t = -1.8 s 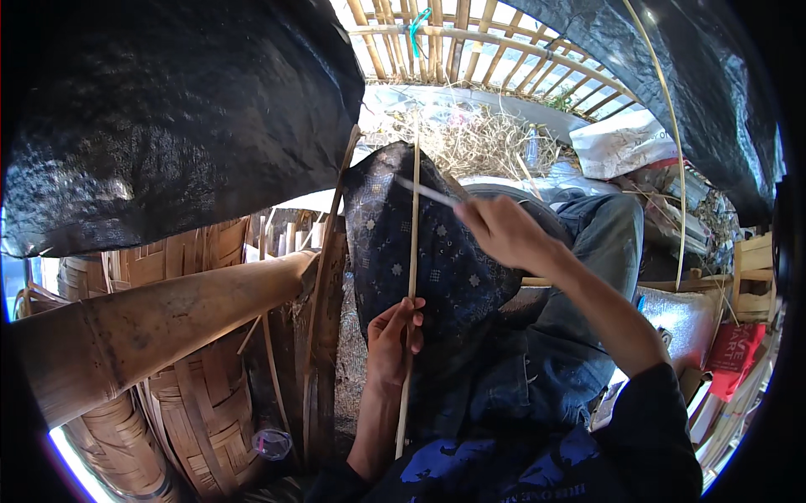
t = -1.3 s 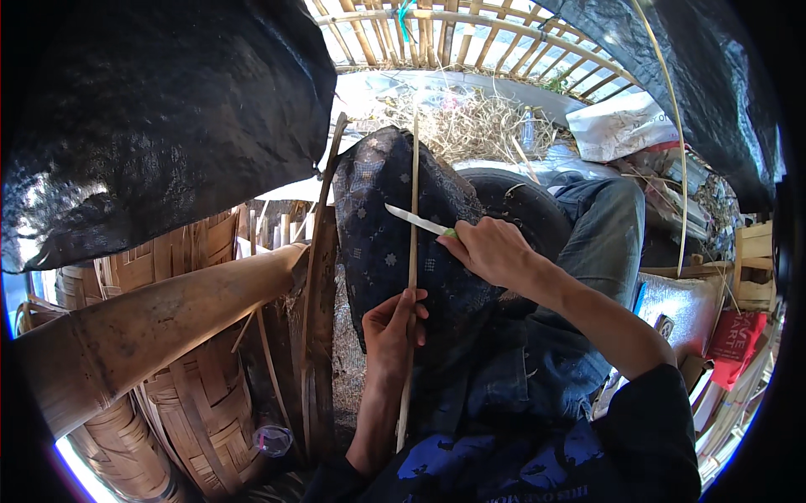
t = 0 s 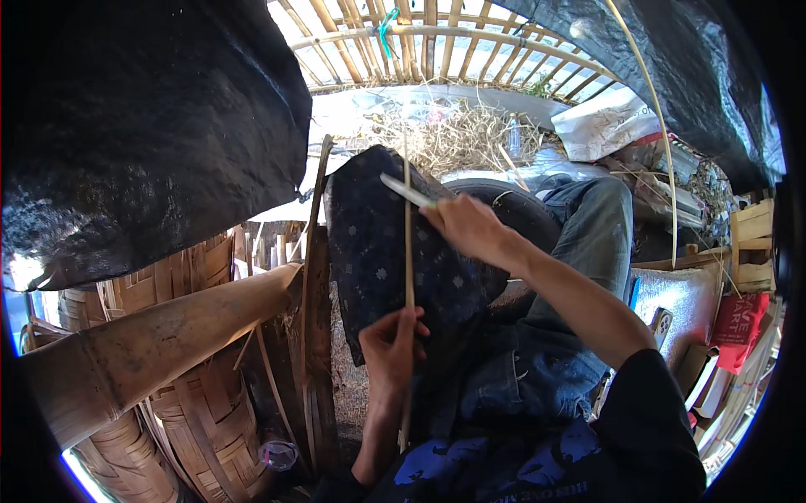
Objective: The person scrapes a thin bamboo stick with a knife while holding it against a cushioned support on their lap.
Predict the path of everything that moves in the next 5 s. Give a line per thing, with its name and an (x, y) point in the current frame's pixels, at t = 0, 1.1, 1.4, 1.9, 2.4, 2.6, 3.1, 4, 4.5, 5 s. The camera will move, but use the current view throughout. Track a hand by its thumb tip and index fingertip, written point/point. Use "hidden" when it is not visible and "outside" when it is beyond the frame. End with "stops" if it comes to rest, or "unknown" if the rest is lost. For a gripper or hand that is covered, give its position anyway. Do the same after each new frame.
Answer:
green-handled knife: (422, 200) (424, 215) (416, 183) (421, 230) (414, 232) (408, 205) (416, 187) (397, 208) (411, 206) (417, 220)
thin bamboo stick: (409, 283) (404, 279) (401, 276) (400, 277) (398, 278) (411, 281) (397, 284) (386, 288) (402, 281) (403, 283)
left hand: (411, 310)/(423, 312) (409, 309)/(405, 305) (402, 307)/(398, 300) (401, 306)/(403, 301) (405, 303)/(404, 299) (411, 305)/(409, 300) (395, 319)/(408, 317) (379, 316)/(398, 316) (400, 313)/(413, 313) (408, 312)/(417, 315)
right hand: (424, 204)/(450, 218) (431, 225)/(458, 233) (426, 194)/(446, 210) (436, 239)/(456, 243) (421, 240)/(449, 243) (410, 218)/(438, 226) (437, 188)/(455, 206) (404, 215)/(435, 222) (425, 211)/(447, 220) (423, 228)/(450, 237)

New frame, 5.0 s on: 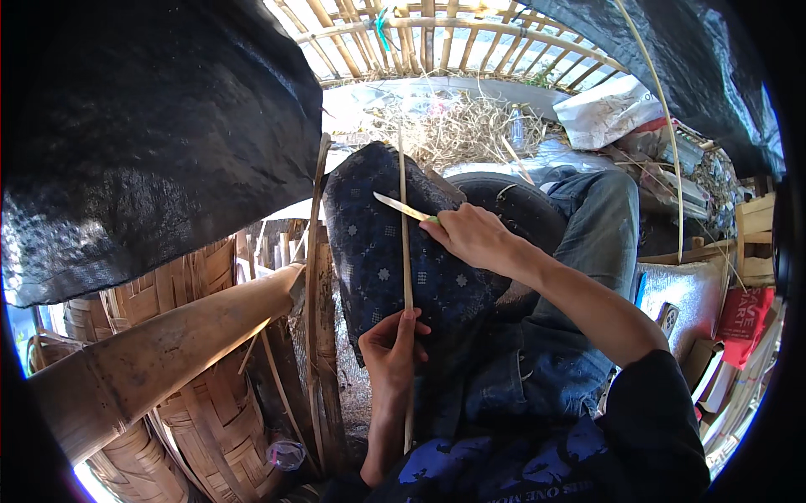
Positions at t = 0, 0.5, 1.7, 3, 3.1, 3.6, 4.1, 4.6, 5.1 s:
green-handled knife: (419, 216) (427, 150) (430, 234) (420, 226) (420, 229) (409, 157) (423, 237) (412, 233) (406, 204)
left hand: (412, 312)/(422, 314) (414, 315)/(422, 318) (423, 305)/(431, 315) (403, 294)/(411, 290) (405, 294)/(412, 291) (403, 298)/(413, 294) (394, 297)/(409, 292) (400, 296)/(412, 291) (405, 298)/(416, 293)
right hand: (426, 224)/(454, 233) (422, 159)/(441, 190) (437, 244)/(466, 249) (433, 236)/(456, 238) (430, 236)/(456, 241) (414, 154)/(434, 175) (437, 246)/(460, 247) (420, 243)/(455, 249) (414, 218)/(446, 225)

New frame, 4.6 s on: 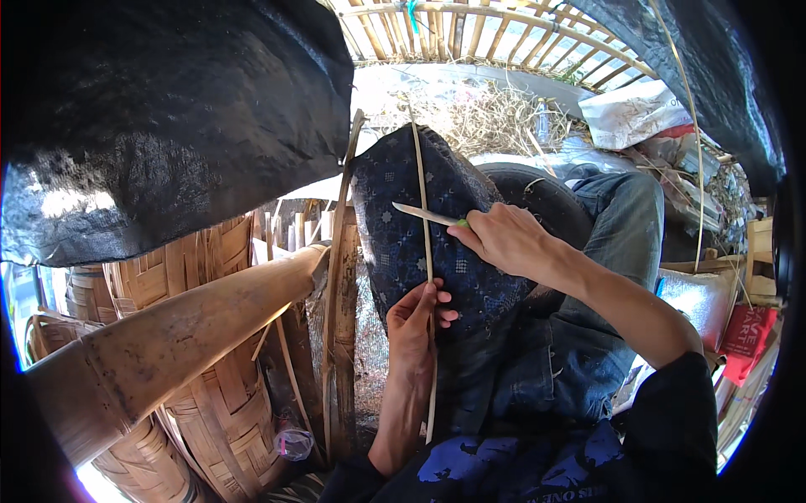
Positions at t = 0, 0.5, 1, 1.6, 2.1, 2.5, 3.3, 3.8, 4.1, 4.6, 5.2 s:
green-handled knife: (445, 220) (439, 190) (457, 226) (435, 187) (458, 195) (448, 193) (467, 188) (457, 152) (453, 154) (435, 185) (454, 199)
thin bamboo stick: (429, 272) (435, 271) (436, 268) (442, 268) (435, 267) (435, 268) (437, 267) (450, 271) (428, 265) (423, 268) (420, 267)
left hand: (429, 285)/(440, 281) (434, 288)/(445, 283) (441, 283)/(443, 280) (444, 284)/(448, 280) (437, 281)/(443, 279) (440, 281)/(442, 277) (438, 283)/(443, 281) (449, 291)/(455, 286) (427, 286)/(436, 282) (424, 285)/(433, 282) (418, 287)/(431, 283)
right hand: (453, 231)/(487, 239) (447, 205)/(478, 214) (467, 237)/(495, 244) (438, 196)/(467, 211) (464, 206)/(486, 219) (451, 202)/(480, 216) (474, 195)/(496, 204) (456, 160)/(473, 172) (468, 160)/(483, 182) (443, 191)/(466, 202) (468, 205)/(486, 212)

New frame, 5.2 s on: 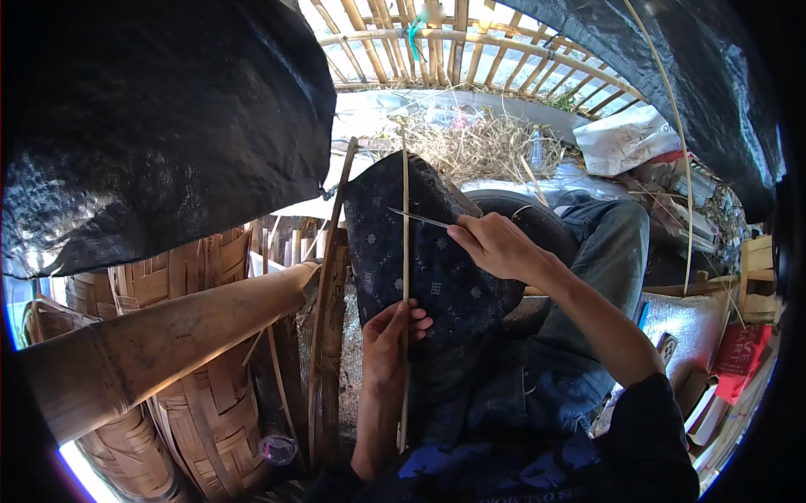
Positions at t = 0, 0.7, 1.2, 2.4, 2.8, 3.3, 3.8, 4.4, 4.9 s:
green-handled knife: (440, 224) (433, 165) (446, 221) (430, 223) (419, 207) (435, 185) (453, 240) (456, 202) (431, 199)
thin bamboo stick: (405, 287) (414, 286) (423, 285) (411, 292) (416, 288) (414, 285) (429, 277) (445, 284) (420, 285)
left hand: (402, 305)/(415, 302) (414, 305)/(422, 303) (427, 307)/(427, 304) (410, 314)/(421, 310) (416, 313)/(427, 311) (419, 311)/(423, 311) (432, 303)/(426, 295) (444, 308)/(439, 300) (422, 312)/(417, 309)
right hand: (452, 230)/(470, 237) (433, 164)/(452, 183) (449, 227)/(477, 239) (439, 230)/(464, 237) (425, 214)/(452, 222) (449, 189)/(467, 209) (458, 248)/(487, 257) (458, 208)/(477, 223) (443, 205)/(462, 225)

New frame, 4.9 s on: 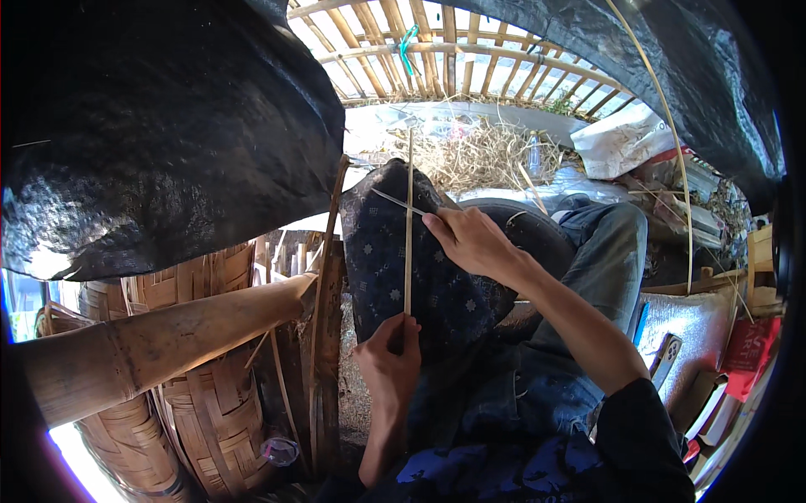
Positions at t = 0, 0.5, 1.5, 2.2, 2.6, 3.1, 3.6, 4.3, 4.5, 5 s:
green-handled knife: (417, 211) (428, 223) (430, 216) (461, 158) (450, 155) (450, 156) (451, 150) (453, 152) (449, 158) (462, 161)
left hand: (409, 320)/(406, 317) (413, 315)/(401, 343) (413, 320)/(402, 343) (420, 326)/(407, 351) stops
right hand: (427, 217)/(448, 235) (438, 229)/(463, 241) (439, 222)/(460, 232) (468, 163)/(473, 201) (458, 143)/(452, 171) (451, 145)/(453, 173) (452, 140)/(455, 166) (452, 142)/(459, 168) (448, 147)/(457, 173) (457, 152)/(481, 174)

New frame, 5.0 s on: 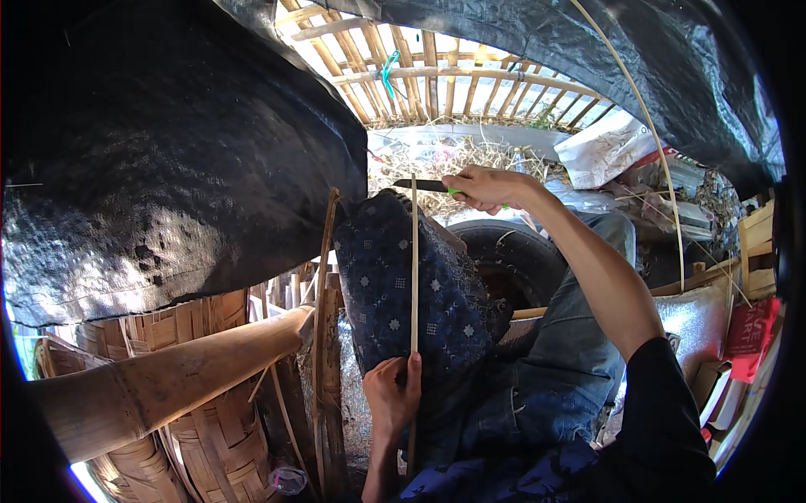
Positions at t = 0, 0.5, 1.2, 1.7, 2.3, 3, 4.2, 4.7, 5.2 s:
green-handled knife: (447, 187) (467, 159) (474, 133) (498, 126) (538, 132) (542, 212) (415, 254) (452, 193) (441, 195)
thin bamboo stick: (414, 327) (393, 331) (426, 318) (444, 316) (471, 298) (388, 296) (399, 330) (407, 332) (417, 325)
left hand: (414, 354)/(407, 378) (393, 356)/(396, 390) (413, 370)/(417, 404) (432, 373)/(429, 407) (451, 354)/(446, 398) (377, 292)/(388, 329) (400, 342)/(403, 369) (407, 357)/(406, 387) (418, 351)/(417, 374)
right hand: (441, 179)/(466, 199) (457, 160)/(459, 179) (451, 163)/(461, 151) (471, 145)/(483, 141) (509, 143)/(523, 152) (534, 219)/(543, 211) (416, 255)/(443, 257) (443, 189)/(458, 200) (419, 221)/(435, 227)

